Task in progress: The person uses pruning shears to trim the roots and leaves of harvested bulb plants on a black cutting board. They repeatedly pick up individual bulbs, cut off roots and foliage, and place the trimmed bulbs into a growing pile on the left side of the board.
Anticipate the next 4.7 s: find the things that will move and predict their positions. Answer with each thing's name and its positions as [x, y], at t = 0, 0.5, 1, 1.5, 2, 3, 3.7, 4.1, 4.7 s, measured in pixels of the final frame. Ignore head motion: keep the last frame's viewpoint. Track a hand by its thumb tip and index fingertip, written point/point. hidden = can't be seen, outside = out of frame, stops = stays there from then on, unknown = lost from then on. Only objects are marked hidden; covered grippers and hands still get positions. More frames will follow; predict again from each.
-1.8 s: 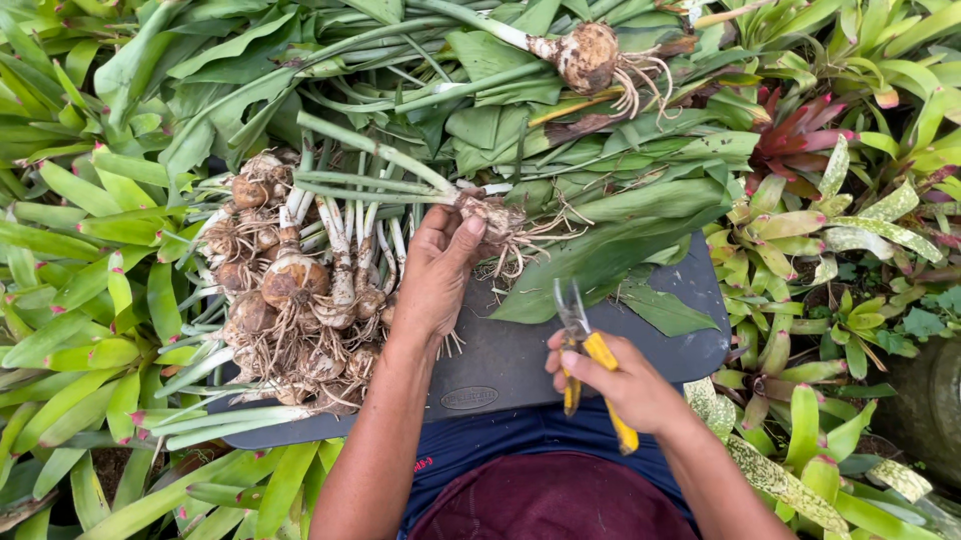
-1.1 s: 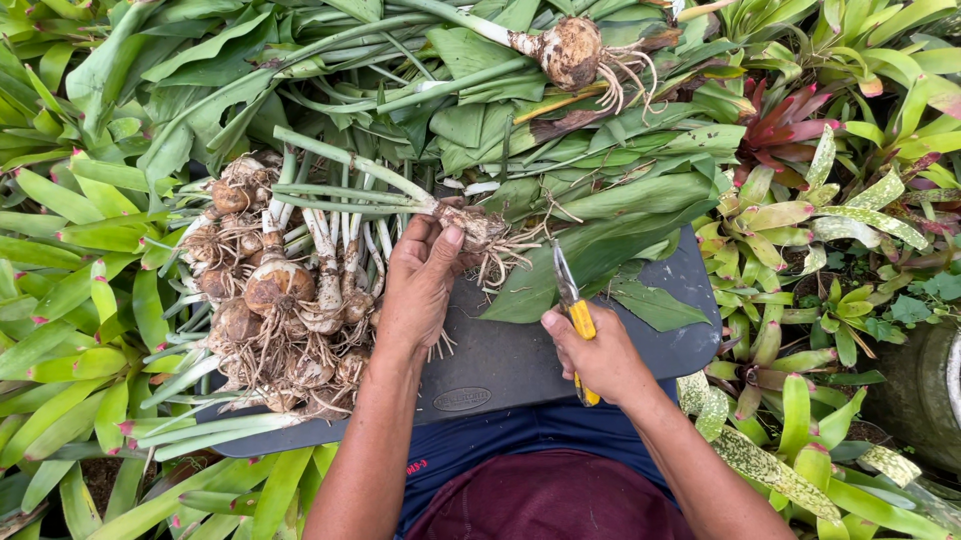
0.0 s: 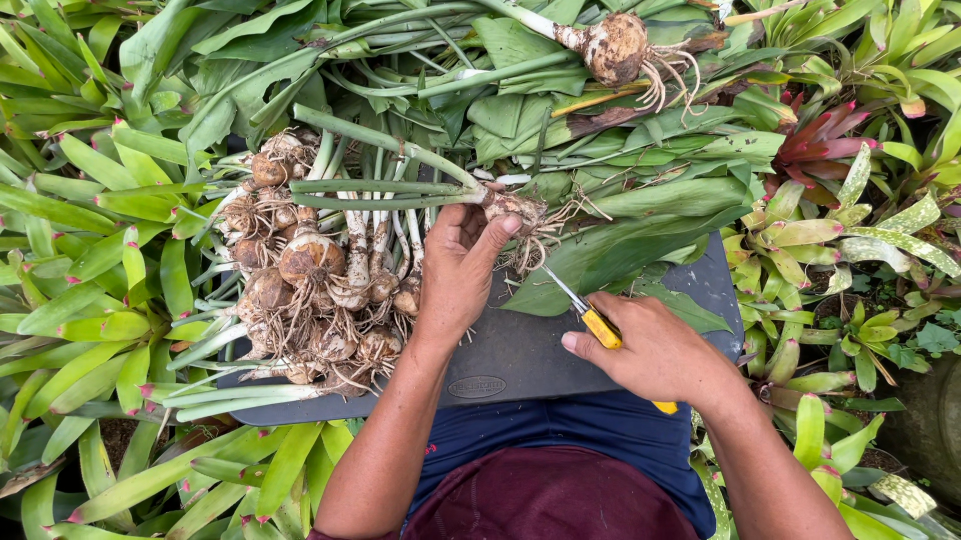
yellow-handled pruning shears: [598, 324] [599, 325] [619, 357] [620, 355] [613, 352] [635, 313] [688, 312] stops
small bulb cluster with several green stalks: [508, 214] [514, 220] [450, 208] [423, 285] [430, 286] [440, 287] stops
large round bulb with long stalk: [614, 48] [614, 48] [614, 48] [614, 48] [614, 48] [614, 48] [614, 48] [610, 52] [588, 96]
left hand: [517, 219]/[500, 186] [524, 223]/[509, 195] [452, 190]/[451, 157] [435, 268]/[411, 211] [453, 279]/[424, 262] [596, 338]/[583, 302] [537, 10]/outside [501, 17]/[518, 6] [491, 43]/[513, 30]
right hand: [568, 341]/[597, 337] [581, 338]/[601, 348] [595, 371]/[609, 338] [595, 368]/[610, 335] [590, 368]/[603, 336] [613, 321]/[604, 284] [692, 313]/[663, 283] stops

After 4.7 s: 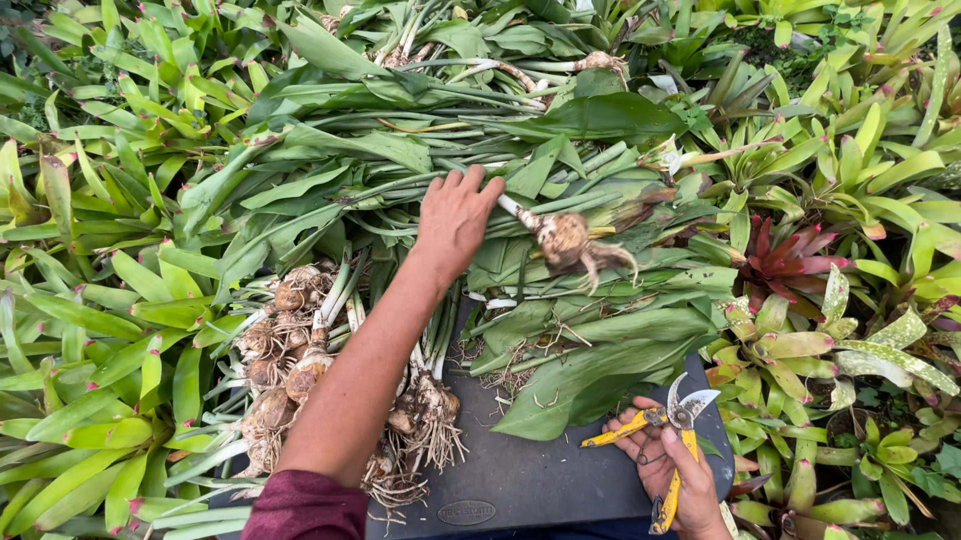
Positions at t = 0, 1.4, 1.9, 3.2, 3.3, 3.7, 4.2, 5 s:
yellow-handled pruning shears: [667, 432] [666, 438] [664, 425] [443, 130] [443, 132] [483, 141] [730, 317] [644, 422]
large round bulb with long stalk: [562, 239] [573, 223] [572, 206] outside [373, 0] [354, 7] [535, 301] [555, 416]
broad dark green leaf: [604, 117] [576, 132] [561, 124] [561, 124] [561, 124] [561, 124] hidden hidden
left hand: [478, 201]/[496, 191] [505, 149]/[507, 149] [505, 189]/[513, 182] [382, 25]/[384, 20] [377, 24]/[384, 18] [360, 11]/[366, 18] [482, 241]/[512, 244] [549, 390]/[575, 369]
right hand: [668, 433]/[638, 403] [666, 440]/[634, 411] [658, 420]/[634, 392] [432, 154]/[458, 116] [427, 155]/[458, 120] [479, 158]/[513, 145] [694, 322]/[729, 321] [619, 415]/[634, 385]

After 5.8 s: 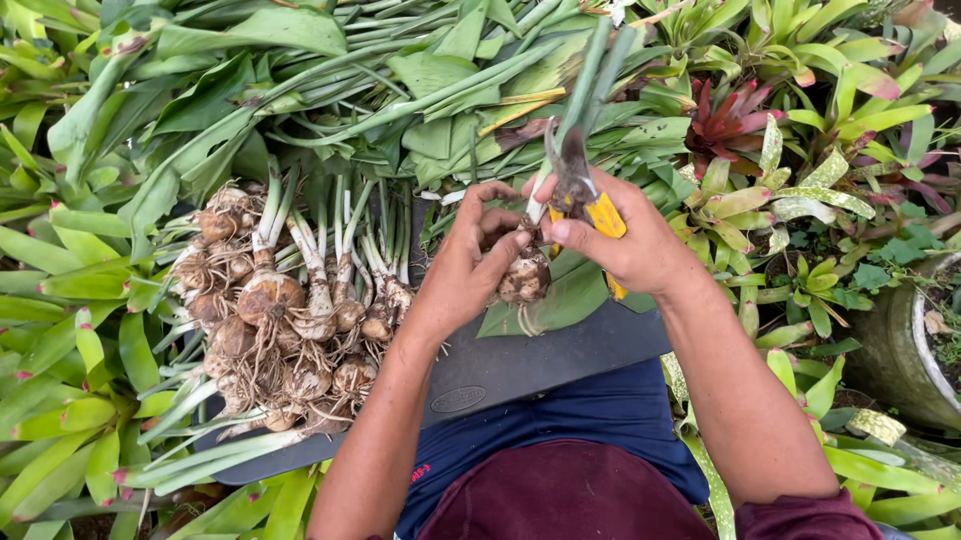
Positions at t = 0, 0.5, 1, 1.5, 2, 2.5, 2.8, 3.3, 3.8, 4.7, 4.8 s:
yellow-handled pruning shears: [586, 207] [615, 236] [617, 271] [588, 389] [558, 394] [529, 385] [524, 378] [560, 401] [613, 408] [649, 376] [645, 371]
large round bulb with long stalk: [524, 274] [528, 269] [530, 290] [546, 307] [546, 307] [546, 307] [546, 307] [546, 307] [549, 296] [559, 306] [553, 296]
left hand: [525, 241]/[520, 203] [506, 315]/[509, 310] [481, 342]/[490, 342] [484, 344]/[490, 351] [481, 348]/[480, 364] [478, 346]/[483, 356] [478, 344]/[482, 358] [495, 299]/[503, 300] [563, 333]/[569, 283] [550, 301]/[565, 263] [552, 294]/[555, 254]
right hand: [547, 237]/[530, 206] [582, 227]/[580, 212] [601, 256]/[592, 248] [591, 378]/[558, 382] [542, 405]/[549, 432] [514, 400]/[528, 426] [510, 395]/[530, 418] [544, 416]/[555, 415] [593, 422]/[595, 413] [622, 389]/[638, 389] [619, 388]/[634, 388]

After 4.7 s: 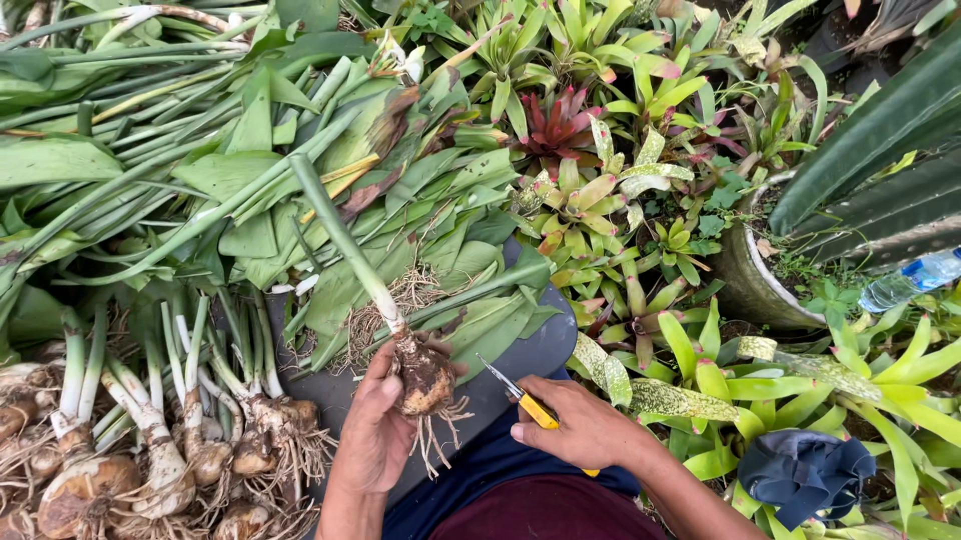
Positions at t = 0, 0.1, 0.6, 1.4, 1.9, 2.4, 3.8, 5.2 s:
yellow-handled pruning shears: [535, 408] [530, 405] [508, 394] [479, 378] [481, 367] [545, 344] [495, 329] [491, 340]
large round bulb with long stalk: [422, 378] [416, 368] [387, 373] [209, 463] [220, 453] stops
broad dark green leaf: [312, 50] [312, 50] [312, 50] [312, 50] [312, 50] [312, 50] [312, 50] outside
left hand: [405, 383]/[418, 331] [407, 373]/[407, 324] [357, 387]/[352, 339] [246, 427]/[205, 425] [287, 412]/[213, 398] [438, 403]/[431, 356] [344, 177]/[304, 140] [158, 89]/[178, 99]
right hand: [513, 431]/[530, 423] [510, 432]/[526, 424] [491, 423]/[490, 404] [469, 404]/[471, 389] [469, 394]/[469, 378] [530, 362]/[509, 339] [506, 315]/[456, 338] [493, 335]/[452, 344]

